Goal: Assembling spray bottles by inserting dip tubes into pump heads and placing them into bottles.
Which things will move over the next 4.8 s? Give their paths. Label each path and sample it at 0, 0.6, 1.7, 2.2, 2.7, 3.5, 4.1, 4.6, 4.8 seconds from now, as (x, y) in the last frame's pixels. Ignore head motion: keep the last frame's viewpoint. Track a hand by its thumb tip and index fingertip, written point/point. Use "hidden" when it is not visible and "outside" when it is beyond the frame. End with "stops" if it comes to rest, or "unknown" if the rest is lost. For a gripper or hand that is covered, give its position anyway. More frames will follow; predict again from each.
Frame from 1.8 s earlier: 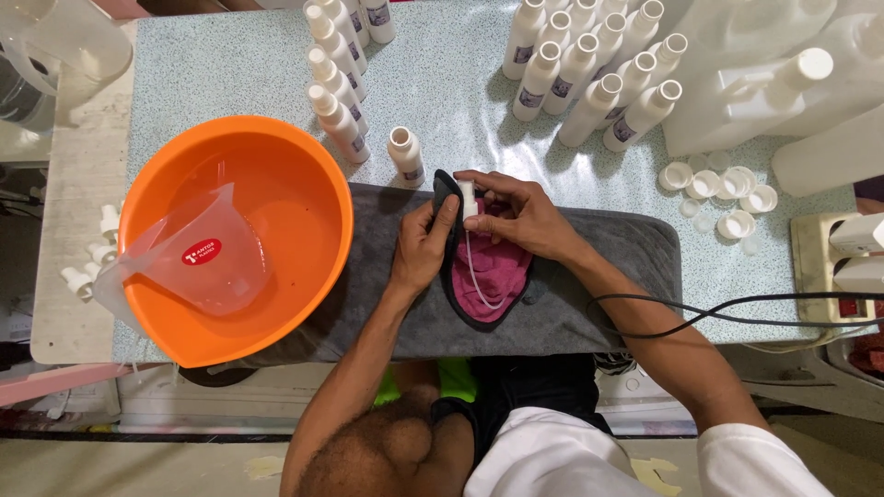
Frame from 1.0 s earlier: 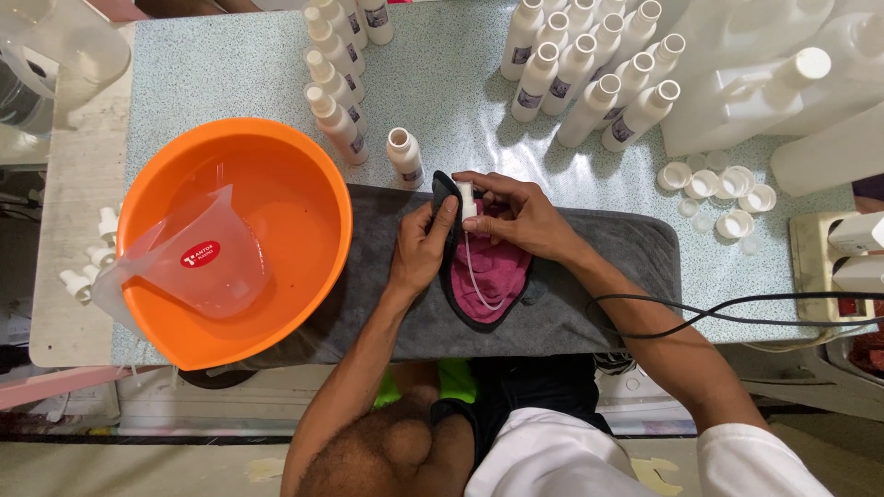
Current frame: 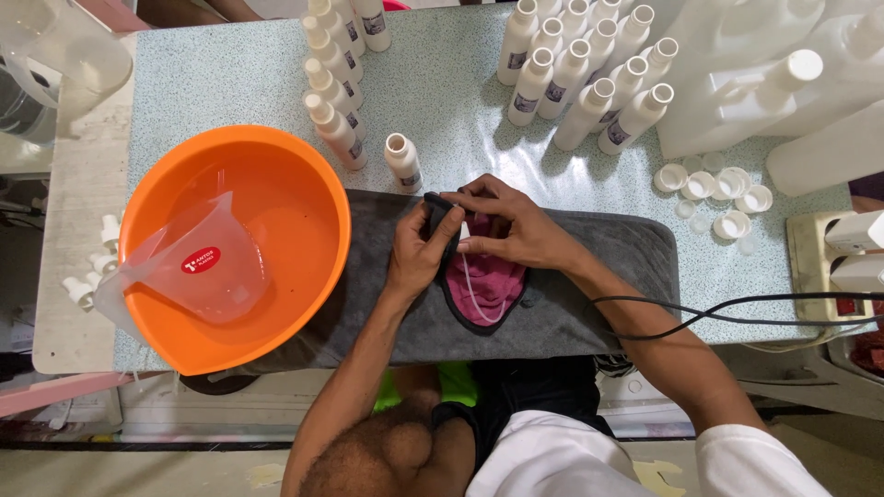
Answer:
left hand: (458, 208)/(454, 228) (445, 207)/(456, 225) (453, 188)/(457, 230) (452, 203)/(458, 191) (436, 201)/(463, 201) (442, 204)/(439, 192) (454, 210)/(447, 203) (451, 204)/(443, 201) (448, 205)/(442, 197)
right hand: (459, 246)/(446, 189) (452, 254)/(444, 191) (453, 248)/(435, 196) (454, 237)/(445, 189) (463, 230)/(454, 183) (471, 231)/(450, 192) (469, 232)/(469, 196) stops

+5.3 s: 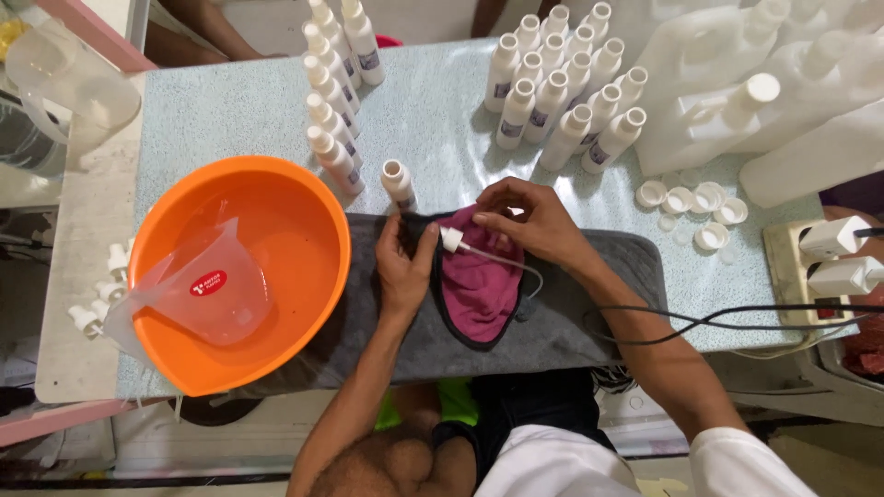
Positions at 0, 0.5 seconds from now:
left hand: (434, 223)/(428, 219) (442, 249)/(421, 216)
right hand: (477, 219)/(477, 201) (622, 231)/(585, 241)

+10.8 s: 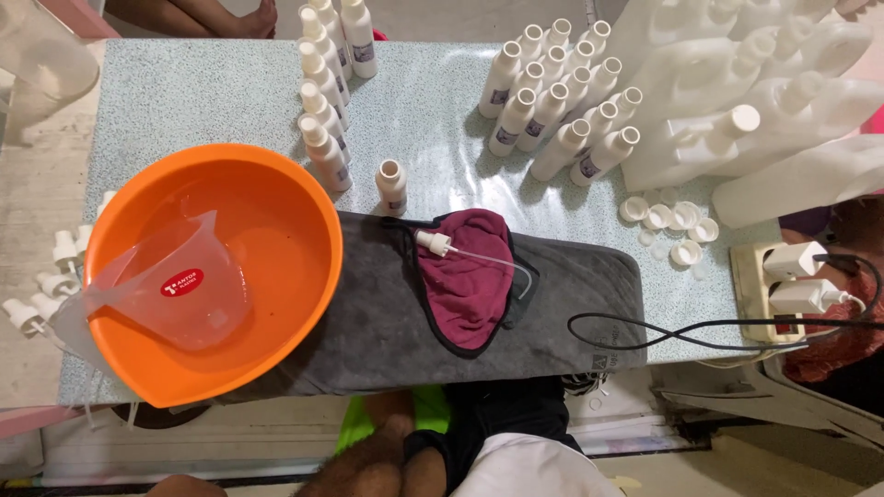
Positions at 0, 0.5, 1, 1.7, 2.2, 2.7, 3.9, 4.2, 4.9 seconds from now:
white spray pump head with dip tube: (435, 243) (435, 243) (435, 243) (425, 237) (430, 239) (431, 246) (440, 252) (449, 262) (448, 259)

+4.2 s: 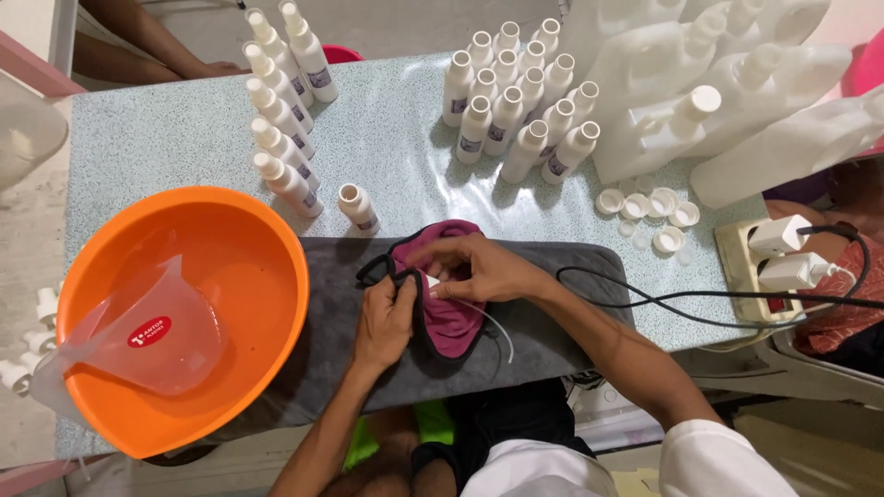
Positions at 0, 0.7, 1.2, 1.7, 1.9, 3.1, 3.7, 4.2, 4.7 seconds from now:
left hand: (402, 271)/(411, 305) (398, 267)/(408, 296) (405, 277)/(416, 287) (408, 277)/(418, 271) (395, 273)/(415, 279) (388, 274)/(411, 282) (398, 278)/(410, 262) (407, 283)/(414, 268) (398, 282)/(412, 281)

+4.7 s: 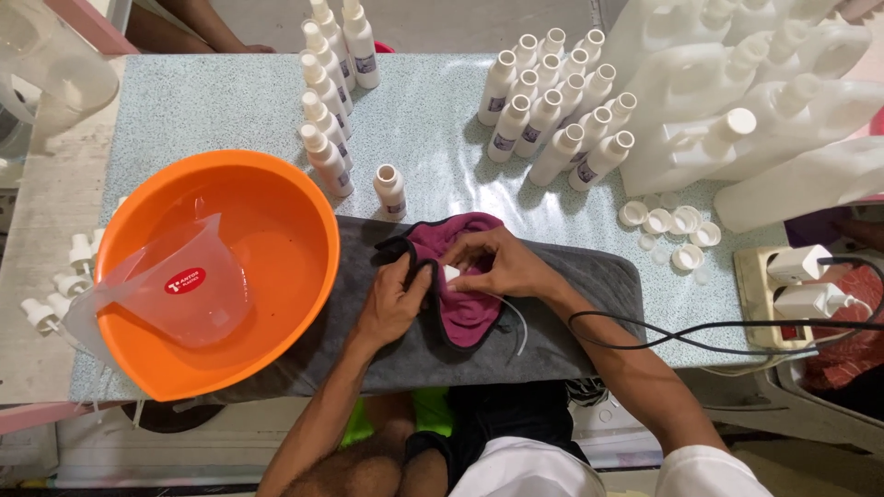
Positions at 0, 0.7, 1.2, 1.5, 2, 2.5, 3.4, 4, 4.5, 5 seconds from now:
white spray pump head with dip tube: (450, 273) (443, 263) (447, 264) (452, 272) (454, 276) (451, 243) (460, 248) (468, 265) (469, 264) (470, 257)
left hand: (420, 270)/(434, 270) (432, 267)/(440, 249) (428, 265)/(438, 246) (420, 264)/(441, 268) (435, 271)/(445, 269) (409, 255)/(425, 291) (436, 245)/(444, 272) (423, 248)/(437, 276) (425, 248)/(438, 280) (438, 249)/(447, 272)
right hand: (444, 291)/(441, 264) (451, 263)/(435, 246) (452, 267)/(439, 253) (452, 284)/(442, 261) (451, 295)/(439, 259) (463, 250)/(445, 234) (462, 272)/(458, 243) (462, 278)/(452, 258) (464, 280)/(455, 254) (465, 273)/(454, 251)

